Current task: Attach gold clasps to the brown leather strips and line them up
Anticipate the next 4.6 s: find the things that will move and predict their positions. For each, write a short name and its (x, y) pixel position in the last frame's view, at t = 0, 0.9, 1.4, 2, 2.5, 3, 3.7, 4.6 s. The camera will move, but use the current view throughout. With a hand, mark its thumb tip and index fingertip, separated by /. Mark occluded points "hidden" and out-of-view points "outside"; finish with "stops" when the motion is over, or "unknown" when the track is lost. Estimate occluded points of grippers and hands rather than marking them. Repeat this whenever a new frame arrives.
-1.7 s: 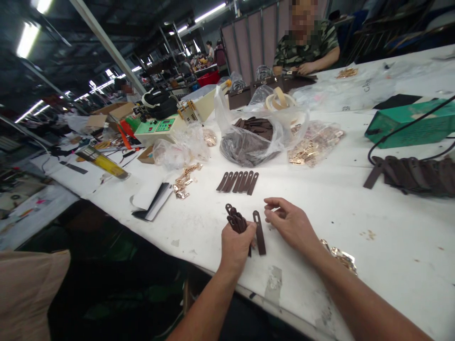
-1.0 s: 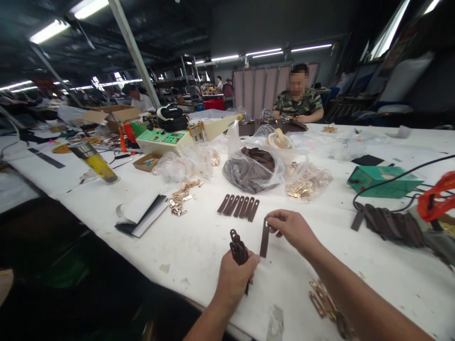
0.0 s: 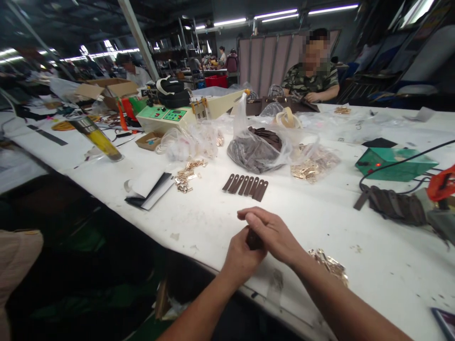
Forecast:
bundle of brown leather strips: (254, 238) (279, 250) (279, 242) (267, 232) (267, 233) (267, 241) (255, 240) (252, 228)
brown leather strip: hidden hidden hidden hidden (280, 232) (280, 241) (269, 238) (266, 226)
left hand: (267, 244)/(265, 239) (289, 245)/(291, 261) (285, 236)/(297, 250) (279, 234)/(279, 237) (283, 239)/(279, 243) (282, 249)/(277, 252) (269, 244)/(270, 249) (267, 232)/(264, 235)
right hand: (248, 219)/(239, 220) (286, 224)/(267, 221) (284, 219)/(267, 217) (282, 216)/(275, 223) (326, 229)/(322, 230) (342, 282)/(339, 269) (304, 250)/(296, 242) (274, 224)/(270, 220)

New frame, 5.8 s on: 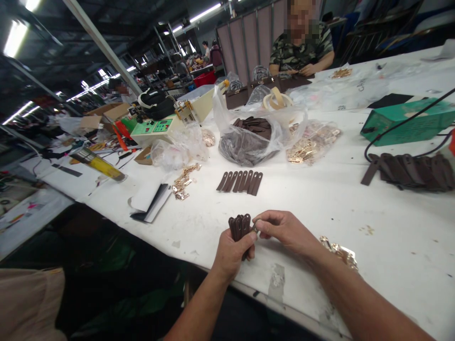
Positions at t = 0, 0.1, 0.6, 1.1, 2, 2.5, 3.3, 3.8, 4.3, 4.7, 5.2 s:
bundle of brown leather strips: (240, 228) (239, 228) (239, 228) (239, 229) (233, 225) (241, 224) (241, 223) (234, 224) (236, 224) (242, 224) (261, 235)
brown leather strip: (252, 233) (252, 233) (252, 233) (253, 235) (249, 245) (256, 249) (258, 250) (263, 191) (261, 184) stops
pile of gold clasps: (339, 254) (339, 254) (339, 254) (339, 254) (339, 254) (339, 254) (339, 254) (339, 254) (339, 254) (339, 254) (330, 253)
left hand: (255, 233)/(255, 240) (255, 233)/(254, 240) (255, 232)/(255, 237) (255, 230)/(257, 238) (254, 229)/(249, 232) (256, 226)/(256, 230) (256, 225)/(255, 232) (250, 223)/(251, 233) (250, 223)/(251, 232) (255, 226)/(255, 226) (276, 238)/(275, 235)
right hand: (258, 223)/(255, 227) (257, 223)/(255, 227) (256, 221)/(257, 228) (255, 220)/(253, 221) (258, 223)/(253, 220) (261, 226)/(254, 225) (257, 224)/(253, 229) (263, 175)/(263, 179) (259, 169)/(261, 170) (291, 203)/(291, 206) (331, 263)/(333, 243)

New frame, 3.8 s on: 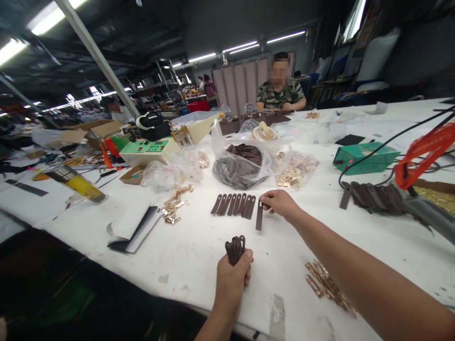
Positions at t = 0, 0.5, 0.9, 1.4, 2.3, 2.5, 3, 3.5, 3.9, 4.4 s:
bundle of brown leather strips: (235, 250) (236, 250) (243, 250) (262, 261) (250, 258) (252, 258) (253, 259) (253, 260) stops
brown leather strip: (259, 215) (256, 207) stops
brown leather strip: hidden hidden hidden hidden (263, 252) (264, 252) (265, 253) (266, 257) (267, 260) (267, 264)
pile of gold clasps: (327, 286) (327, 286) (327, 286) (328, 280) (283, 251) (281, 250) (285, 266) stops
left hand: (251, 249)/(251, 260) (251, 249)/(251, 259) (256, 251)/(255, 252) (278, 264)/(276, 261) (270, 260)/(261, 252) (271, 259)/(262, 257) (272, 261)/(267, 263) (271, 262)/(269, 264) stops
right hand: (259, 199)/(260, 203) (254, 193)/(257, 194) (288, 227)/(288, 230) (331, 289)/(329, 268) (278, 251)/(272, 239) (278, 252)/(275, 246) (277, 242)/(273, 242) (272, 249)/(267, 247) (273, 251)/(266, 248) (274, 255)/(278, 264)

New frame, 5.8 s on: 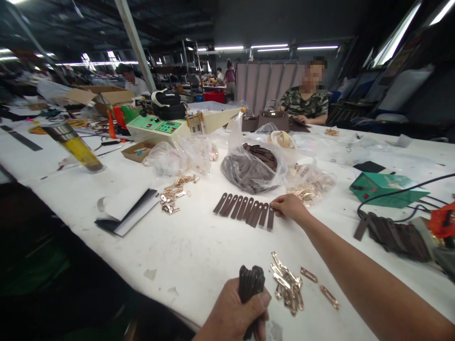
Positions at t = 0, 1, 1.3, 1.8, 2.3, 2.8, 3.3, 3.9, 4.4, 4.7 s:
bundle of brown leather strips: (251, 288) (255, 288) (256, 288) (257, 281) (258, 284) (259, 285) (263, 288) (263, 292) (259, 290) (259, 301)
brown leather strip: hidden hidden (270, 285) (271, 277) (274, 284) (276, 287) (278, 295) (281, 313) (276, 313) (286, 313)
gold clasp: (309, 275) (301, 264) (295, 243) (267, 260) (261, 263) (262, 268) hidden hidden hidden hidden
left hand: (270, 294)/(269, 312) (266, 293)/(268, 283) (277, 296)/(272, 298) (280, 290)/(270, 276) (283, 292)/(273, 280) (282, 292)/(275, 284) (287, 298)/(279, 292) (280, 291)/(284, 305) (279, 290)/(279, 303) (281, 299)/(281, 315)
right hand: (272, 205)/(271, 208) (319, 282)/(315, 281) (316, 265)/(311, 261) (295, 275)/(283, 275) (283, 277)/(277, 270) (285, 283)/(278, 278) (288, 286)/(289, 293) (293, 299)/(295, 308) (289, 300)/(287, 307) (305, 301)/(299, 302)

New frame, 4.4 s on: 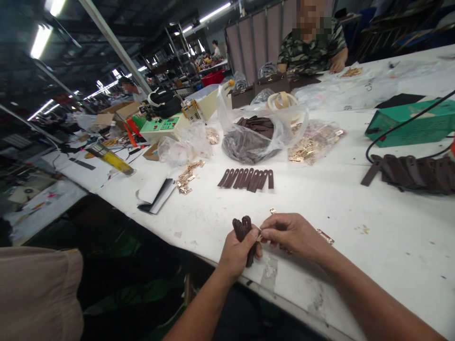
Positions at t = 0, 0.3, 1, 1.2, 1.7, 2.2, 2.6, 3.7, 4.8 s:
bundle of brown leather strips: (243, 231) (243, 238) (247, 229) (244, 227) (246, 222) (249, 221) (246, 221) (247, 224) (247, 227)
brown leather strip: (255, 243) (262, 243) (257, 246) (256, 244) (260, 246) (262, 251) stops
left hand: (257, 229)/(261, 239) (258, 234)/(263, 247) (265, 232)/(263, 236) (262, 229)/(260, 232) stops
right hand: (262, 233)/(263, 239) (272, 232)/(273, 235) (270, 231)/(265, 223) (266, 225)/(263, 222) (267, 224)/(260, 223) (270, 228)/(263, 231) (267, 225)/(261, 222) (268, 235)/(258, 222) (266, 225)/(262, 230)

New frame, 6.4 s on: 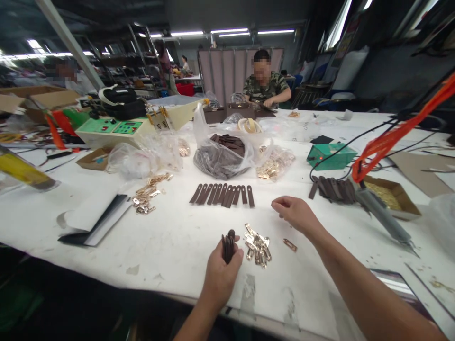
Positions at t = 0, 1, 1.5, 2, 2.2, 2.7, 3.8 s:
bundle of brown leather strips: (228, 246) (224, 256) (221, 257) (227, 253) (228, 252) (230, 250) (221, 246)
brown leather strip: hidden hidden (228, 253) (246, 245) (249, 245) (244, 244) (237, 248)
gold clasp: (290, 244) (288, 242) (235, 229) hidden hidden hidden hidden
left hand: (242, 249)/(239, 240) (231, 245)/(235, 240) (227, 246)/(235, 246) (238, 243)/(243, 239) (238, 241)/(239, 240) (250, 252)/(238, 239) (236, 244)/(236, 240)
right hand: (275, 206)/(273, 208) (293, 245)/(289, 245) (242, 235)/(235, 229) (251, 221)/(250, 229) (254, 220)/(252, 228) (244, 228)/(244, 235) (248, 224)/(245, 231)

